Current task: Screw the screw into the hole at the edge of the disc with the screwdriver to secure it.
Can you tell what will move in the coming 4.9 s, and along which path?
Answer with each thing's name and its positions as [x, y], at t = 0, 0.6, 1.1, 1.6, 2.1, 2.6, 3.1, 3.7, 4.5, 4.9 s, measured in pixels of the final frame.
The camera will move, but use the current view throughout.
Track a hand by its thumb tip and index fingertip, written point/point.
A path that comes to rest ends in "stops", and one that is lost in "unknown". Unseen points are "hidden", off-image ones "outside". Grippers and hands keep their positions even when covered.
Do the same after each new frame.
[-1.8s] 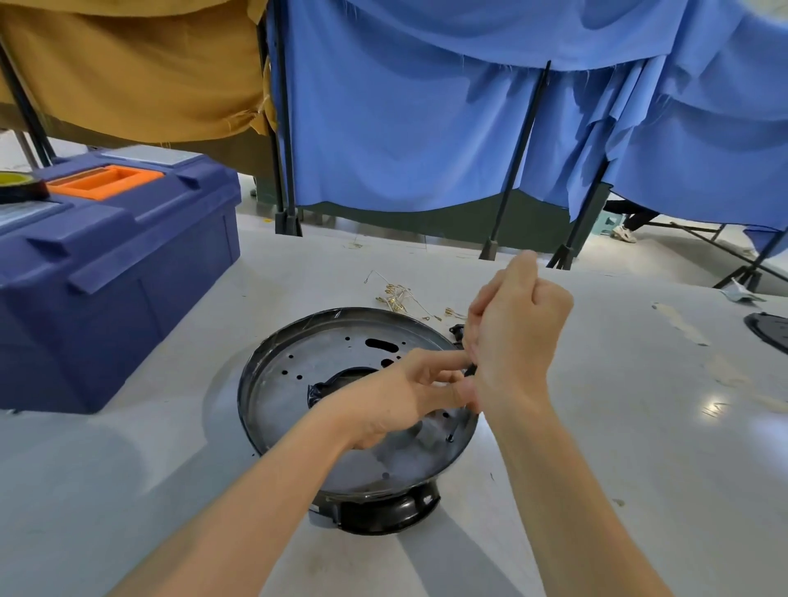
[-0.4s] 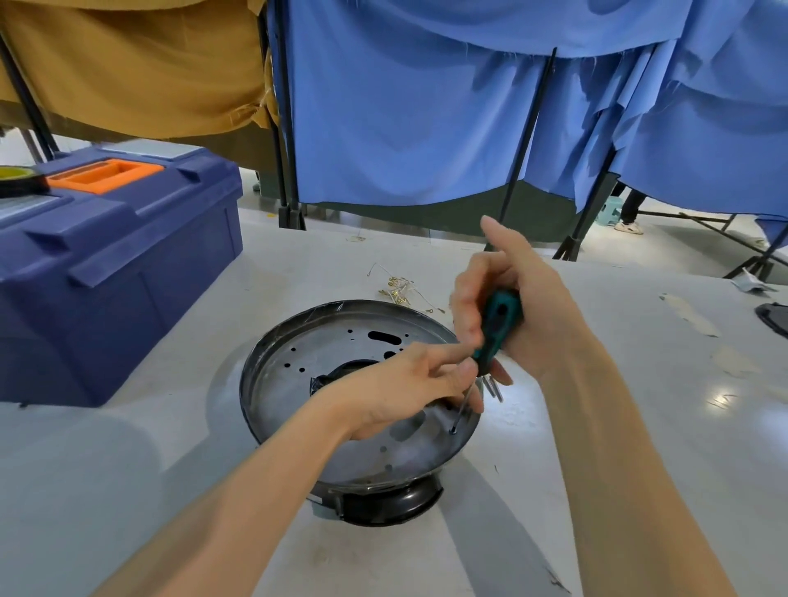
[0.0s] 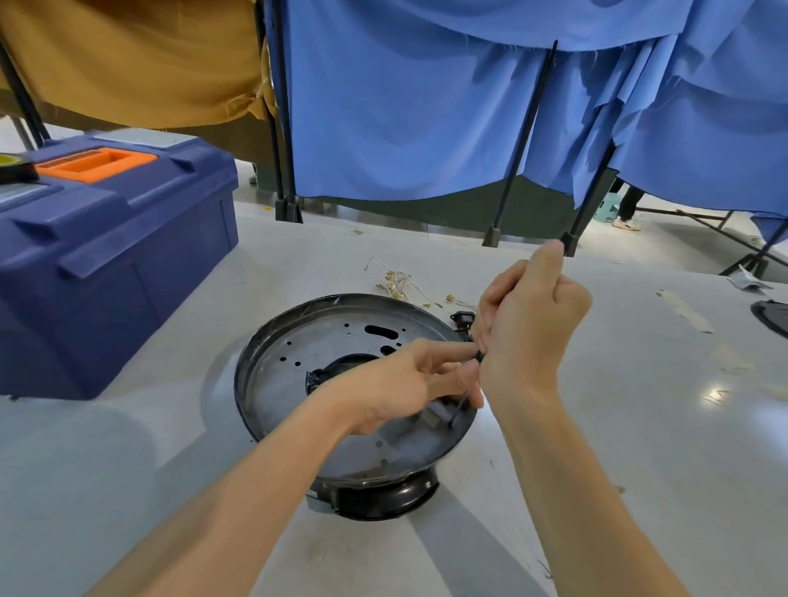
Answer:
left hand: [483, 364]/[499, 378] [482, 364]/[502, 367] [486, 369]/[503, 377] [485, 361]/[504, 350] [473, 360]/[497, 353] [480, 363]/[504, 367] [477, 359]/[499, 371] [476, 360]/[498, 366] [476, 366]/[495, 356] [474, 360]/[490, 370]
right hand: [532, 248]/[488, 311] [505, 242]/[458, 305] [525, 247]/[481, 312] [496, 245]/[489, 301] [460, 240]/[486, 306] [460, 229]/[485, 307] [462, 228]/[465, 297] [465, 234]/[456, 308] [446, 229]/[481, 303] [452, 221]/[472, 303]

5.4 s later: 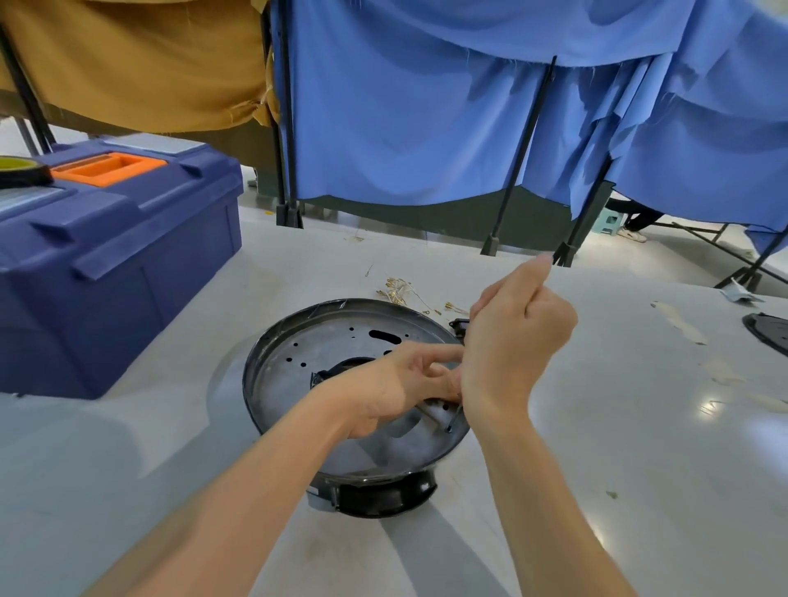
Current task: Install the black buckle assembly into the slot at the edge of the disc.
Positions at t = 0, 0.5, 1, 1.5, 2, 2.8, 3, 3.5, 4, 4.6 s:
teal-handled screwdriver: [494, 353] [512, 351] [514, 404] [537, 414] [541, 407] [551, 411] [553, 412] [558, 415] [525, 382] [534, 408]
round metal disc with black housing: [358, 394] [358, 394] [356, 393] [360, 407] [356, 417] [343, 427] stops
silver screw: [448, 428] [415, 511] stops
silver screw: [491, 389] [491, 389] [491, 389] [491, 389] [491, 389] [491, 389] [494, 388] [504, 364] [459, 325] [431, 363]
left hand: [475, 376]/[497, 372] [459, 365]/[462, 360] [411, 366]/[422, 355] [370, 317]/[364, 275] [350, 316]/[368, 303] [358, 317]/[379, 305] [359, 317]/[381, 306] [367, 321]/[384, 307] [457, 326]/[459, 328] [428, 358]/[428, 365]
right hand: [536, 257]/[467, 320] [471, 287]/[485, 318] [470, 350]/[482, 354] [475, 380]/[491, 364] [468, 374]/[483, 384] [503, 385]/[499, 384] [497, 387]/[499, 386] [514, 378]/[515, 387] [458, 330]/[457, 332] [448, 361]/[449, 369]

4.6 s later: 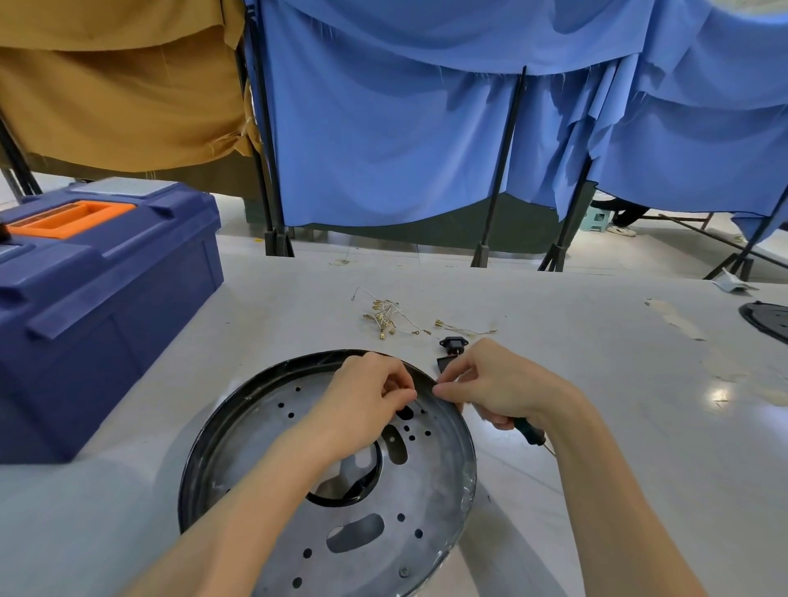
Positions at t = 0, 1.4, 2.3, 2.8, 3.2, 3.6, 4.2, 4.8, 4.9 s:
teal-handled screwdriver: [531, 432] [529, 432] [523, 437] [529, 439] [519, 444] [561, 431] hidden hidden hidden
round metal disc with black housing: [329, 474] [329, 474] [329, 474] [329, 474] [322, 471] [311, 459] [313, 411] stops
silver screw: [415, 396] [424, 410] [422, 408] [423, 413] hidden hidden hidden hidden hidden
left hand: [416, 386]/[416, 394] [434, 409]/[429, 395] [415, 399]/[421, 388] [417, 410]/[419, 407] [461, 440]/[424, 429] [459, 485]/[418, 436] [394, 482]/[424, 416] [422, 493]/[422, 415] [435, 488]/[420, 408]
right hand: [437, 388]/[439, 395] [440, 391]/[448, 410] [441, 399]/[450, 416] [447, 398]/[456, 417] [447, 396]/[426, 383] [480, 370]/[471, 373] [469, 411]/[461, 398] [468, 402]/[463, 400] [474, 392]/[469, 392]

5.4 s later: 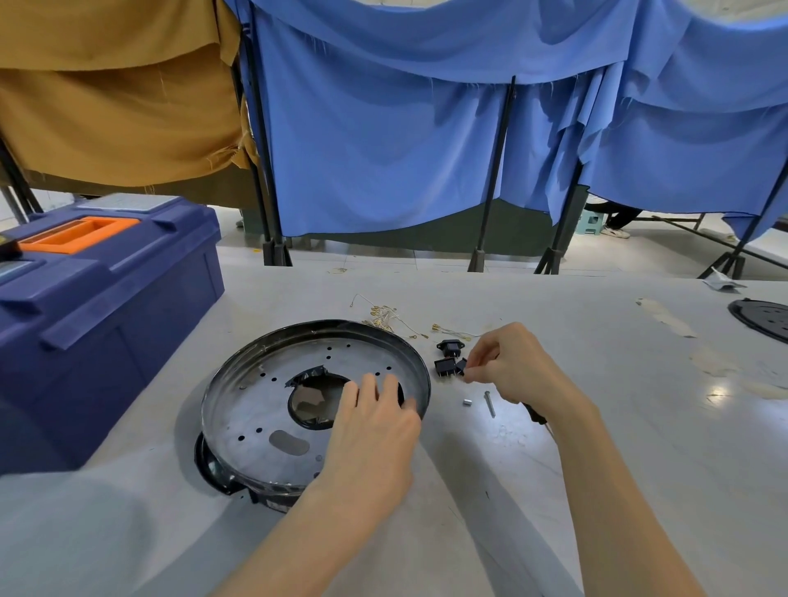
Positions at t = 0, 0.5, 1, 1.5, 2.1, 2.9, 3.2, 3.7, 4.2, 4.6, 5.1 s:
teal-handled screwdriver: [537, 415] [529, 422] [491, 400] [477, 391] [464, 374] [447, 298] [442, 292] [443, 289] [445, 292] [451, 297] [456, 302]
round metal disc with black housing: [315, 412] [311, 390] [334, 353] [337, 362] [356, 375] stops
small silver nut: [465, 377] [452, 389] [447, 317] [426, 302] [412, 289] [391, 267] [396, 267] [400, 269] [398, 266] stops
left hand: [400, 445]/[402, 411] [394, 412]/[388, 401] [408, 309]/[399, 298] [342, 276]/[342, 282] [306, 282]/[329, 287] [325, 283]/[347, 291] stops
right hand: [473, 376]/[474, 375] [460, 388]/[463, 393] [448, 326]/[447, 332] [433, 308]/[432, 318] [420, 299]/[423, 299] [393, 273]/[396, 273] [399, 265]/[398, 270] [401, 276]/[396, 271] stops

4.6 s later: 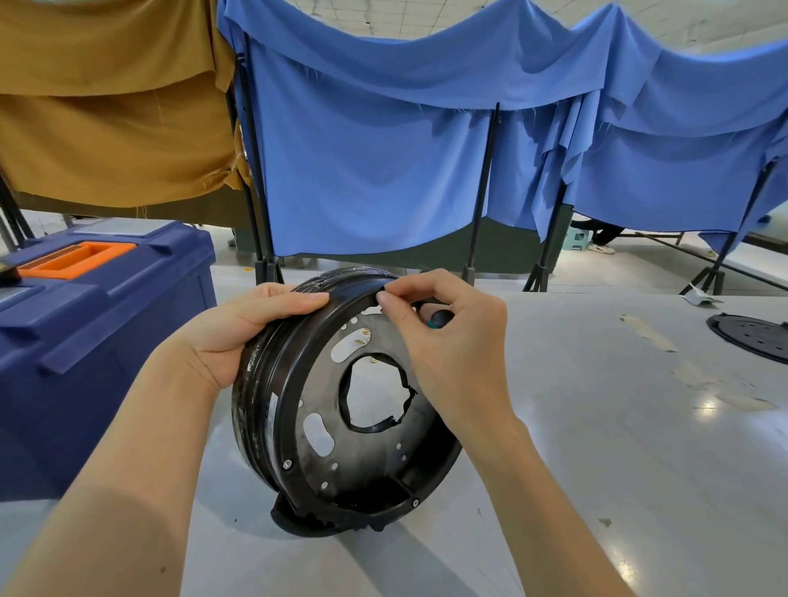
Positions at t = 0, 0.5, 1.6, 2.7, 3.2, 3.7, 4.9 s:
teal-handled screwdriver: [438, 320] [443, 325] [426, 357] [432, 423] [422, 436] [451, 492] [469, 556]
round metal disc with black housing: [352, 399] [352, 398] [352, 398] [337, 384] [307, 368] [306, 411] [323, 439]
left hand: [324, 314]/[342, 320] [322, 312]/[340, 318] [327, 313]/[342, 319] [342, 311]/[348, 312] [375, 337]/[360, 339] [399, 423]/[376, 418] [417, 461]/[410, 446]
right hand: [384, 294]/[383, 291] [387, 297]/[388, 294] [395, 312]/[396, 288] [403, 303]/[382, 296] [413, 343]/[399, 342] [427, 391]/[412, 418] [423, 430]/[445, 466]

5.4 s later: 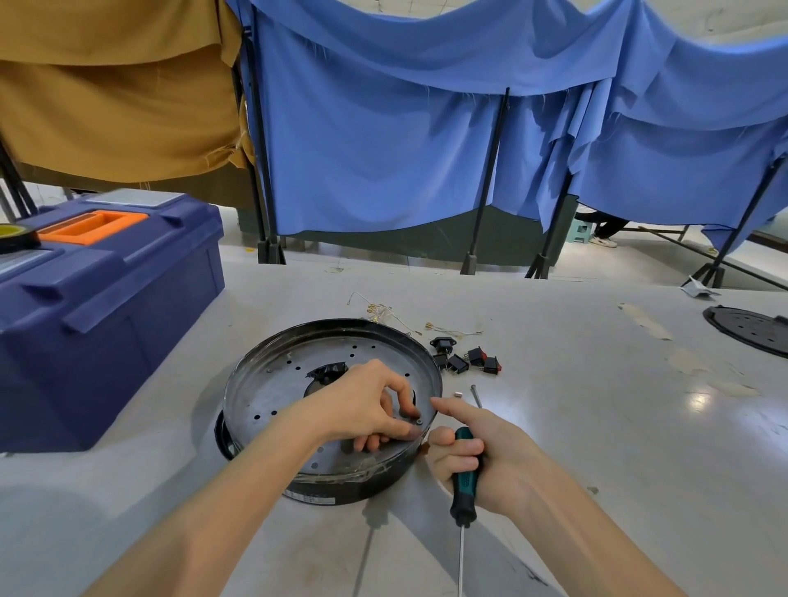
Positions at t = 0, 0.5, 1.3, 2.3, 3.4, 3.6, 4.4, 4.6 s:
teal-handled screwdriver: [464, 505] [505, 436] [474, 365] [468, 367] [422, 360] [424, 361] [428, 353] [427, 352]
left hand: [421, 431]/[410, 420] [422, 433]/[409, 423] [428, 441]/[413, 428] [427, 440]/[416, 424] [449, 379]/[452, 367] [443, 376]/[450, 380] [437, 351]/[456, 356] [438, 352]/[456, 352]
right hand: [427, 396]/[447, 427] [505, 342]/[499, 357] [512, 276]/[506, 316] [500, 274]/[494, 316] [382, 297]/[436, 323] [377, 305]/[423, 326] [418, 318]/[415, 291] [394, 312]/[437, 306]

